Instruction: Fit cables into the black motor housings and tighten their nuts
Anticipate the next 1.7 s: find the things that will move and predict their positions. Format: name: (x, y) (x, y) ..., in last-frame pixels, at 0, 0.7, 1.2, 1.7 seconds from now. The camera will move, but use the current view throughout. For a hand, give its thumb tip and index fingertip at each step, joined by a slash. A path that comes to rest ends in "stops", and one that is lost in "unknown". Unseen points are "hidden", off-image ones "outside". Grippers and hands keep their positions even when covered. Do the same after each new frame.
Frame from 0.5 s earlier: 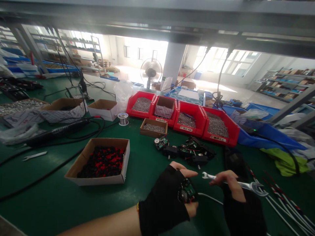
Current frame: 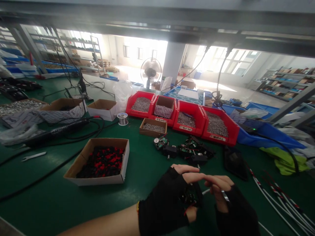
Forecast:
silver open-end wrench: (222, 193) (211, 194) (211, 194) (200, 198)
black motor housing with circuit board: (192, 195) (190, 189) (183, 177) (180, 172)
white cable with red wire ends: (207, 191) (254, 221) (197, 194) (194, 190)
left hand: (194, 209)/(206, 178) (195, 210)/(198, 167) (191, 191)/(182, 161) (187, 184)/(178, 159)
right hand: (214, 186)/(204, 180) (204, 188)/(197, 183) (202, 187)/(196, 193) (195, 188)/(191, 192)

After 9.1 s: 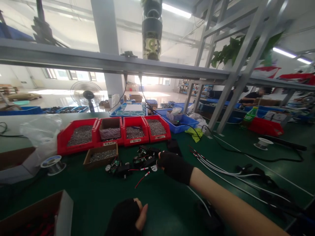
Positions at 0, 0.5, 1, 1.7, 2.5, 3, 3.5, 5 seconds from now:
silver open-end wrench: (156, 168) (163, 186) (163, 171) (161, 179) (158, 184) (161, 182) (164, 196) (163, 200)
black motor housing with circuit board: (122, 170) (122, 170) (122, 170) (130, 179) (133, 192) (130, 187) stops
white cable with red wire ends: (190, 188) (178, 196) (164, 171) (164, 176) (163, 181) (162, 176) (156, 186) (156, 191)
white cable with red wire ends: (197, 195) (155, 178) (184, 170) (181, 175) (176, 179) (176, 176) (146, 174) (147, 174)
left hand: (141, 201)/(138, 221) (133, 194)/(135, 206) (133, 200)/(136, 198) (123, 188)/(128, 180) (135, 203)/(131, 178) (129, 196)/(126, 172) (124, 183)/(138, 185) (135, 191)/(133, 178)
right hand: (161, 167)/(160, 169) (168, 188)/(166, 187) (166, 170)/(162, 170) (164, 177)/(157, 173) (157, 181)/(152, 179) (160, 180)/(155, 177) (155, 185)/(151, 186) (159, 187)/(154, 190)

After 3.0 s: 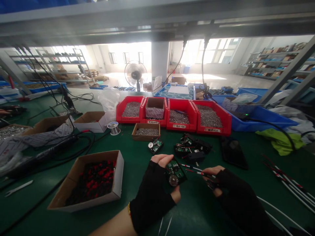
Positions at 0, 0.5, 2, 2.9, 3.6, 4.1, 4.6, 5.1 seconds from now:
silver open-end wrench: (211, 184) (222, 209) (220, 214) (225, 215) (232, 220) (231, 224) (214, 218) (215, 219)
black motor housing with circuit board: (175, 174) (174, 173) (175, 172) (175, 173) (179, 176) (183, 182) (182, 184) (184, 185)
white cable with red wire ends: (214, 178) (208, 189) (209, 196) (213, 195) (213, 195) (212, 197) (200, 196) (205, 199)
white cable with red wire ends: (263, 201) (208, 175) (211, 176) (214, 176) (216, 177) (219, 177) (228, 187) (228, 187)
left hand: (171, 182)/(172, 156) (165, 163)/(181, 175) (180, 181)/(174, 163) (181, 184)/(175, 162) (182, 180)/(180, 166) (189, 189)/(185, 172) (195, 202)/(182, 171) (195, 195)/(183, 170)
right hand: (209, 181)/(202, 174) (206, 186)/(202, 185) (214, 192)/(205, 193) (218, 191)/(210, 193) (218, 192)/(211, 194) (214, 194)/(207, 197) (203, 194)/(197, 199) (207, 198)/(198, 195)

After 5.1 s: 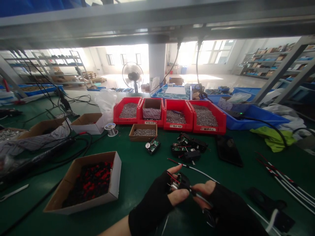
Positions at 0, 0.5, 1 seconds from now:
silver open-end wrench: (208, 215) (212, 198) hidden
white cable with red wire ends: (199, 196) (200, 211) hidden
left hand: (189, 193)/(179, 169) (193, 210)/(180, 168) (192, 205)/(180, 167)
right hand: (201, 195)/(193, 192) (191, 194)/(194, 218) unknown

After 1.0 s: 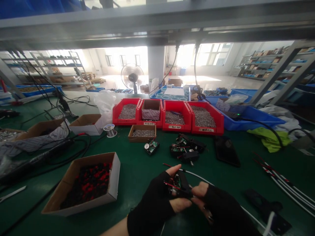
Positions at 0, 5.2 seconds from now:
black motor housing with circuit board: (179, 185) (179, 204)
left hand: (191, 205)/(179, 168) (193, 219)/(189, 186)

